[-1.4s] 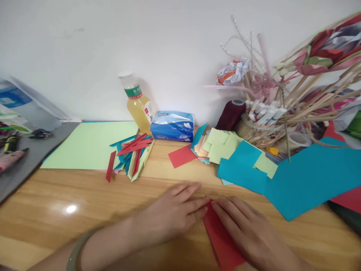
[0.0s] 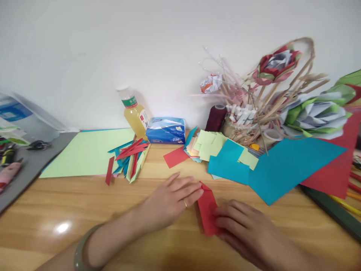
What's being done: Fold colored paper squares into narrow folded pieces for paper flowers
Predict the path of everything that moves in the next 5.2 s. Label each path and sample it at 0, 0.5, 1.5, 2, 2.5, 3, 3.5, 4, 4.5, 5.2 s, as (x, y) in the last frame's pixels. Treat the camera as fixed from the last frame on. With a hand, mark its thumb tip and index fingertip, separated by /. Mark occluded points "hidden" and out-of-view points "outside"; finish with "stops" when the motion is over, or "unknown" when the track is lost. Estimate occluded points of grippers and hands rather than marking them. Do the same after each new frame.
red paper being folded: (208, 210) (200, 190) (195, 185) (193, 184) (194, 183) (195, 185) (197, 184) (199, 214) (203, 213) (198, 212)
left hand: (188, 201)/(203, 196) (190, 205)/(192, 201) (186, 203)/(189, 202) (185, 211)/(190, 206) (187, 205)/(194, 200) (186, 211)/(192, 206) (186, 207)/(190, 205) (191, 196)/(191, 192) (190, 195)/(189, 199) (189, 197)/(190, 191)
right hand: (222, 230)/(215, 227) (206, 207)/(204, 203) (201, 196)/(199, 203) (200, 193)/(202, 201) (200, 192)/(203, 200) (201, 192)/(204, 199) (212, 199)/(198, 197) (204, 199)/(201, 199) (203, 190)/(197, 191) (207, 195)/(196, 194)

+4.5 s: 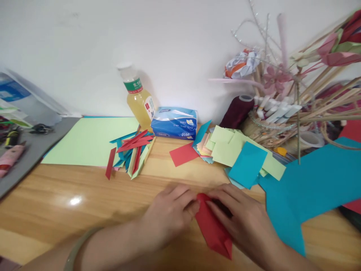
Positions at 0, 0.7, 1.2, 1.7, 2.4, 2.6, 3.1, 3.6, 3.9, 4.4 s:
red paper being folded: (213, 227) (208, 226) (207, 225) (207, 227) (208, 229) (207, 230) (205, 229) (205, 230) (208, 232) (209, 235)
left hand: (198, 203)/(197, 205) (197, 206)/(198, 197) (194, 198)/(195, 202) (195, 209)/(199, 216) (199, 207)/(196, 214) (198, 204)/(194, 214) (197, 206)/(191, 215) (196, 208)/(192, 210) (195, 210)/(196, 209) (195, 211)/(195, 211)
right hand: (215, 199)/(207, 198) (221, 208)/(205, 202) (217, 206)/(205, 198) (222, 213)/(206, 200) (219, 215)/(205, 206) (220, 215)/(205, 208) (219, 217)/(207, 212) (215, 218)/(204, 212) (211, 221)/(201, 209) (210, 222)/(199, 200)

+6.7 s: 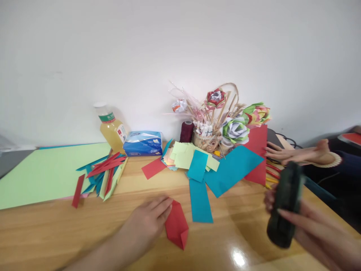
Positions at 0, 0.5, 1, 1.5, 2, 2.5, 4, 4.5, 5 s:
red paper being folded: (177, 224) (176, 223) (176, 221) (177, 221) (177, 201) (177, 200) (177, 198) (178, 202) (178, 199)
left hand: (161, 214)/(172, 206) (161, 216)/(172, 206) (165, 211)/(171, 204) (168, 216)/(172, 204) (171, 208)/(168, 209) (168, 207)/(169, 210) (166, 203)/(167, 208) (166, 206)/(165, 211) (165, 203)/(166, 209)

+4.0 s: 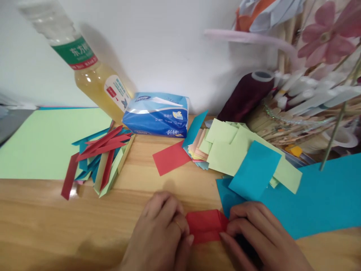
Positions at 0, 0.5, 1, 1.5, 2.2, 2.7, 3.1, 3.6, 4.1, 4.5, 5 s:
red paper being folded: (205, 226) (205, 226) (206, 225) (203, 227) (202, 229) (199, 230) (200, 244) (190, 226) (194, 231) (203, 239) (205, 236)
long teal paper strip: (229, 196) (229, 196) (229, 196) (229, 196) (229, 196) (229, 196) (246, 246) outside (259, 234) (289, 239) (289, 239)
left hand: (185, 228)/(187, 237) (185, 229)/(182, 234) (184, 226)/(185, 233) (176, 226)/(176, 230) outside/(189, 250) outside/(180, 257) (181, 252)/(186, 230) (181, 230)/(193, 213) (182, 249)/(202, 241) (196, 258)/(195, 249) (189, 250)/(190, 242)

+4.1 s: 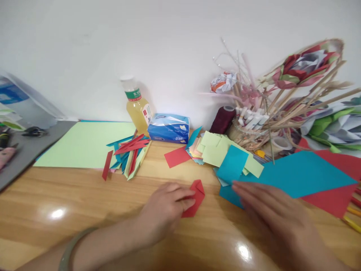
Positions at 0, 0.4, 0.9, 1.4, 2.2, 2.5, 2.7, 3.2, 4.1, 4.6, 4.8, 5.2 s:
red paper being folded: (194, 198) (200, 205) (201, 203) (200, 201) stops
long teal paper strip: (232, 195) (248, 195) stops
left hand: (187, 207)/(199, 205) (196, 214)/(195, 214) (191, 209)/(191, 209) (190, 206)/(190, 210) (187, 197)/(187, 204) (185, 199)/(185, 203) (183, 199)/(183, 202) (184, 194)/(184, 198) (184, 222)/(189, 203) (182, 221)/(187, 203) (182, 214)/(187, 203) (182, 196)/(189, 199)
right hand: (247, 209)/(229, 190) (224, 219)/(205, 205) (217, 211)/(210, 205) (216, 206)/(212, 207) (212, 198)/(215, 208) (211, 197)/(214, 206) (211, 197)/(214, 206) (212, 196)/(206, 197) (206, 238)/(203, 204) (211, 236)/(207, 204) (216, 238)/(208, 204) (217, 225)/(210, 204)

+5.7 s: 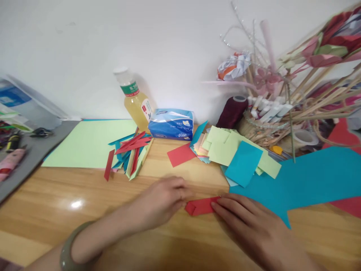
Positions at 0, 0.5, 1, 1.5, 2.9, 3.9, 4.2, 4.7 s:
red paper being folded: (203, 205) (204, 206) (207, 204) (207, 201) (207, 199) (198, 192) (192, 193) (189, 192)
left hand: (187, 202)/(195, 202) (190, 209)/(189, 203) (200, 210)/(196, 212) (192, 197)/(194, 203) (200, 210)/(200, 202) (179, 215)/(189, 203) (177, 212)/(189, 199) (171, 208)/(184, 193)
right hand: (234, 218)/(213, 207) (231, 217)/(213, 207) (229, 217)/(215, 207) (218, 194)/(221, 200) (236, 216)/(218, 203) (243, 219)/(222, 198) (204, 231)/(195, 199) (203, 229)/(195, 197)

